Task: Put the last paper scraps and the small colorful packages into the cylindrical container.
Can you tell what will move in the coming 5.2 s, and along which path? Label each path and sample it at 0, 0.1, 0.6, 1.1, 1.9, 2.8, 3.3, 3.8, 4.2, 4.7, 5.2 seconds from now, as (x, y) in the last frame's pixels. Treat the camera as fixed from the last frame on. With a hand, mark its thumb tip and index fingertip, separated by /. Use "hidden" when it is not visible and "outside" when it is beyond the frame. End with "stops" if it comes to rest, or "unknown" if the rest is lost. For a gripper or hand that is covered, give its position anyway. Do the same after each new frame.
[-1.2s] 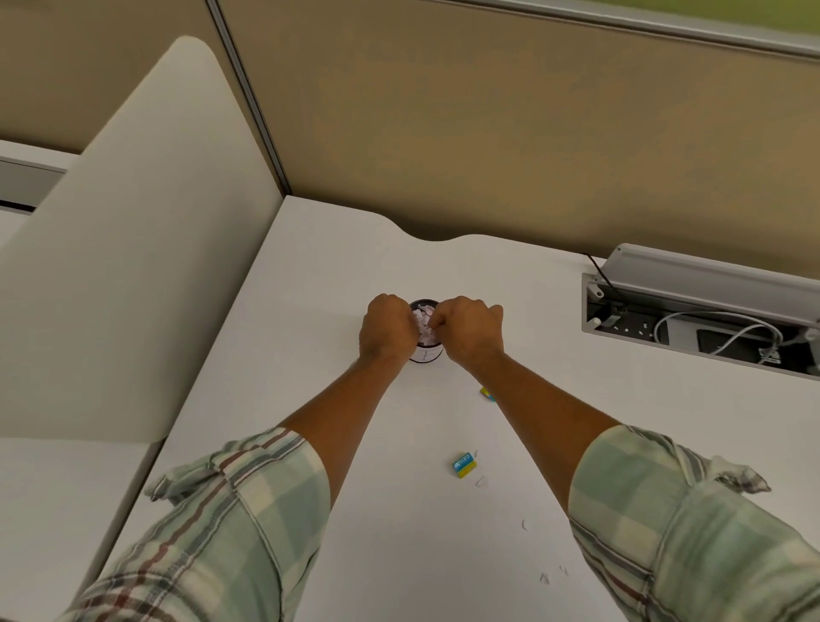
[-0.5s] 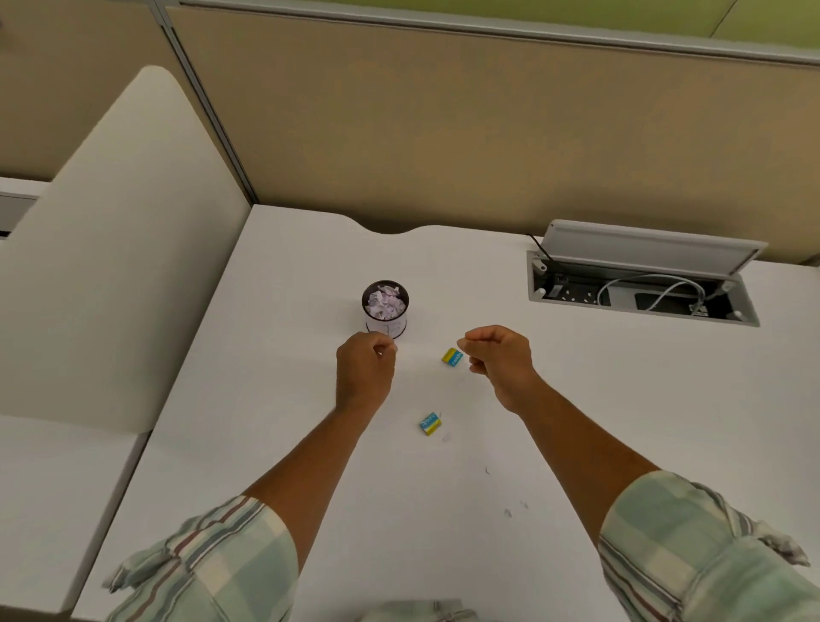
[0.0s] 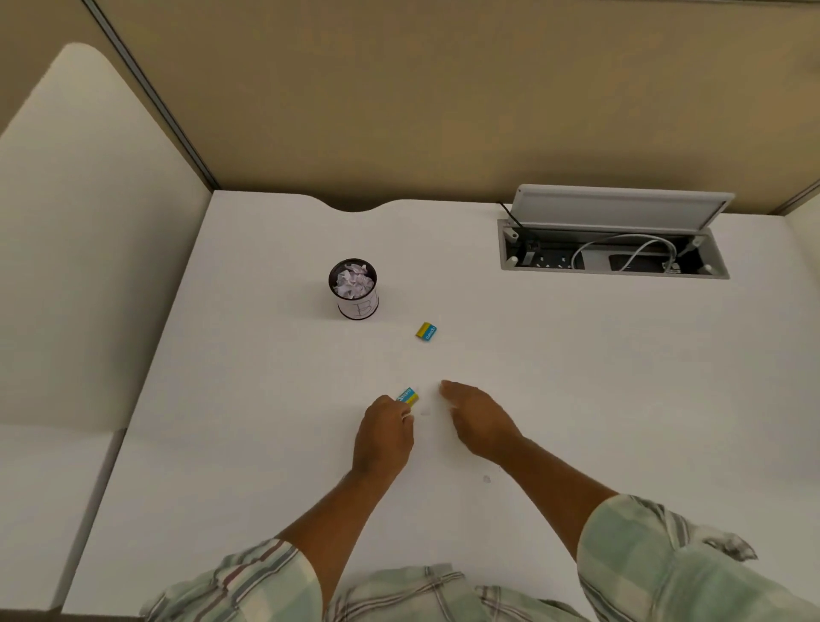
left hand: (408, 412)/(406, 408) (405, 418)/(402, 411) (409, 438)/(404, 422) (421, 457)/(416, 440) (489, 482)/(469, 454) (471, 458)/(474, 454) (422, 443)/(428, 445) (346, 308)/(350, 309) (330, 269)/(332, 270) (341, 287)/(344, 286) (384, 396)/(380, 390)
right hand: (455, 410)/(441, 385) (443, 413)/(420, 380) (447, 445)/(430, 410) (513, 464)/(505, 437) (509, 450)/(506, 440) (497, 457)/(492, 462) (502, 449)/(496, 449) (392, 322)/(386, 321) (360, 265)/(356, 267) (379, 290)/(380, 288) (450, 427)/(452, 427)

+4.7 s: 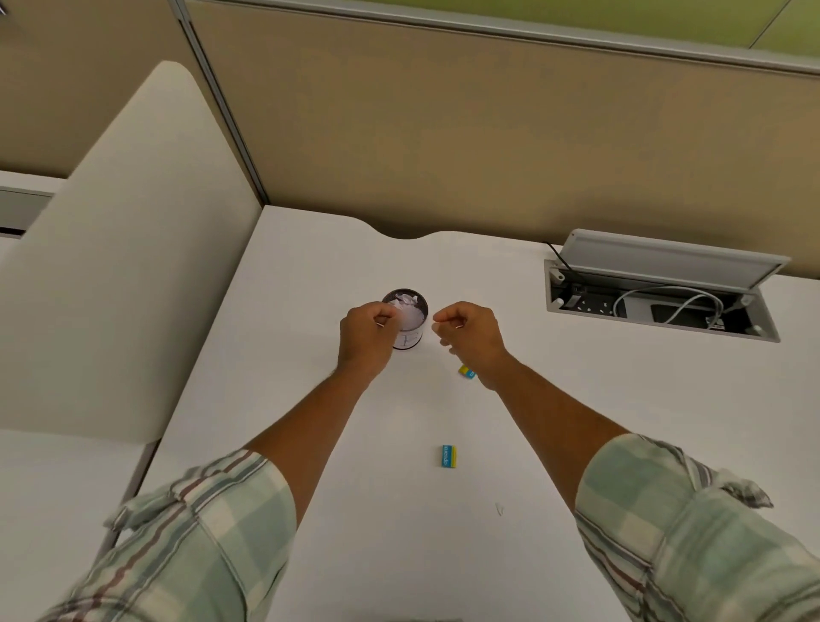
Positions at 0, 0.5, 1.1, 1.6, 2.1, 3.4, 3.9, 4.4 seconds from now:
small blue and yellow package: (448, 457) (448, 457) (448, 457) (448, 457) (448, 457) (431, 457) (395, 373) (400, 308)
small blue and yellow package: (466, 372) (466, 372) (466, 372) (466, 372) (466, 372) (462, 402) (443, 369) (413, 305)
tiny white paper scrap: (500, 510) hidden hidden (427, 334) (411, 305) hidden hidden hidden
left hand: (397, 319)/(400, 318) (428, 434)/(424, 427) (438, 471)/(433, 448) (433, 469)/(420, 422) (431, 470)/(419, 423) (432, 461)/(429, 455) (389, 370)/(389, 371) (392, 301)/(391, 303)
right hand: (436, 326)/(437, 324) (494, 474)/(498, 475) (502, 504)/(506, 512) (432, 333)/(430, 338) (424, 308)/(420, 309) (469, 408)/(475, 405) (451, 368)/(452, 361) (425, 300)/(420, 300)

